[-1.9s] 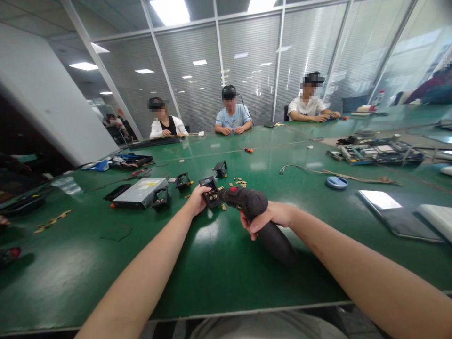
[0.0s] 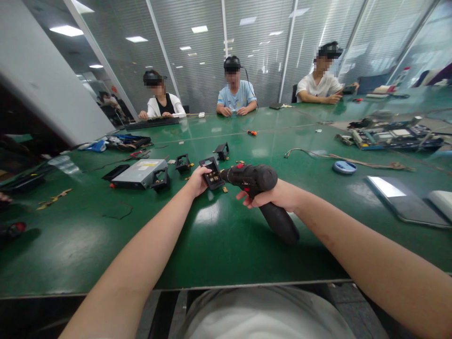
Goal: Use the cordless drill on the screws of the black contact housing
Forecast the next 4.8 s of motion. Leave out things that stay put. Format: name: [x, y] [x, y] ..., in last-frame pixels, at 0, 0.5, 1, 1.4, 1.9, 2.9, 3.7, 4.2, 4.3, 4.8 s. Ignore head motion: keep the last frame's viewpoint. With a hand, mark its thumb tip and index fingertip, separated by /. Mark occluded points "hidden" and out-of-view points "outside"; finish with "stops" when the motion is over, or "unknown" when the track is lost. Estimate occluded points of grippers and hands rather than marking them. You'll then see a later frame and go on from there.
left hand: [212, 172]/[210, 166] [212, 170]/[209, 166] [209, 164]/[211, 165] [199, 158]/[212, 163] stops
right hand: [250, 208]/[233, 185] [249, 207]/[240, 192] [249, 208]/[241, 192] [249, 209]/[242, 195] [248, 208]/[240, 192] [247, 211]/[243, 196] stops

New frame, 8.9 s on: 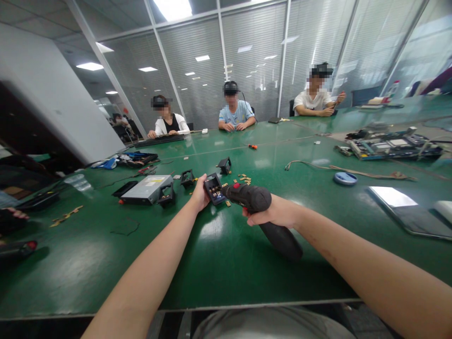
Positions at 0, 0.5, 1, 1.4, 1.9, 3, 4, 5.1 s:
right hand: [250, 227]/[245, 212] [250, 227]/[245, 213] [250, 227]/[243, 211] [250, 227]/[244, 211] [249, 227]/[244, 211] [247, 227]/[237, 206] [249, 228]/[240, 211] [251, 227]/[238, 207]

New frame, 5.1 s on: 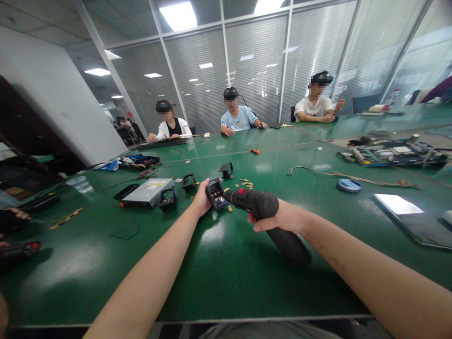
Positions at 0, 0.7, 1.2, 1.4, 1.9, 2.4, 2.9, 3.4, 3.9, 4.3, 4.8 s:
black and red cordless drill: [262, 208] [262, 207] [261, 208] [261, 207] [261, 207] [260, 208] [261, 208] [262, 206] [263, 210] [254, 211] [254, 211]
left hand: [209, 179]/[218, 183] [210, 179]/[216, 184] [209, 179]/[216, 184] [210, 179]/[216, 185] [209, 179]/[217, 184] [209, 178]/[218, 183] [217, 189]/[215, 185] [217, 191]/[215, 185] [215, 190]/[213, 183] [215, 180]/[215, 183] [213, 176]/[217, 182]
right hand: [254, 234]/[241, 212] [253, 232]/[240, 211] [252, 234]/[239, 212] [252, 234]/[241, 213] [252, 234]/[238, 209] [253, 234]/[240, 212] [252, 234]/[244, 214] [253, 233]/[246, 216] [251, 234]/[239, 207] [241, 235]/[236, 208] [239, 237]/[234, 212]

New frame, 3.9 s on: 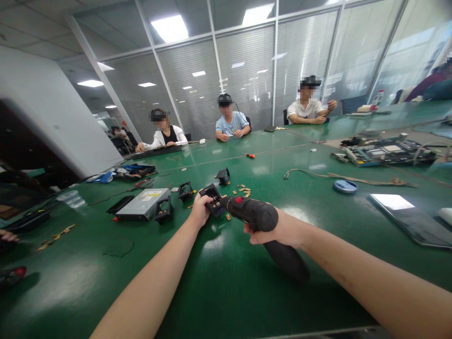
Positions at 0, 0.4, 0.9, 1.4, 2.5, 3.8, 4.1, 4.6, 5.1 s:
black and red cordless drill: [261, 219] [253, 221] [252, 221] [255, 222] [258, 225] [253, 219] [253, 221] [252, 219] [248, 220]
left hand: [212, 199]/[210, 192] [212, 189]/[212, 191] [210, 184]/[214, 190] [209, 185]/[214, 191] [207, 187]/[212, 194] [205, 186]/[209, 192] [204, 186]/[209, 191] [196, 185]/[205, 191] [202, 186]/[208, 192]
right hand: [250, 247]/[237, 218] [241, 248]/[234, 219] [238, 250]/[233, 222] [246, 257]/[234, 234] [254, 261]/[233, 230] [242, 247]/[238, 233] [241, 248]/[241, 236] [242, 248]/[239, 233] [239, 250]/[236, 236]

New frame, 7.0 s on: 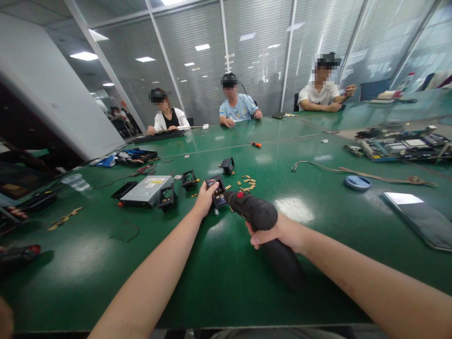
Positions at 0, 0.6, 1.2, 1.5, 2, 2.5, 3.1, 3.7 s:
left hand: [218, 182]/[215, 182] [218, 192]/[215, 183] [218, 193]/[215, 183] [217, 190]/[215, 181] [218, 183]/[215, 182] [218, 185]/[216, 181] stops

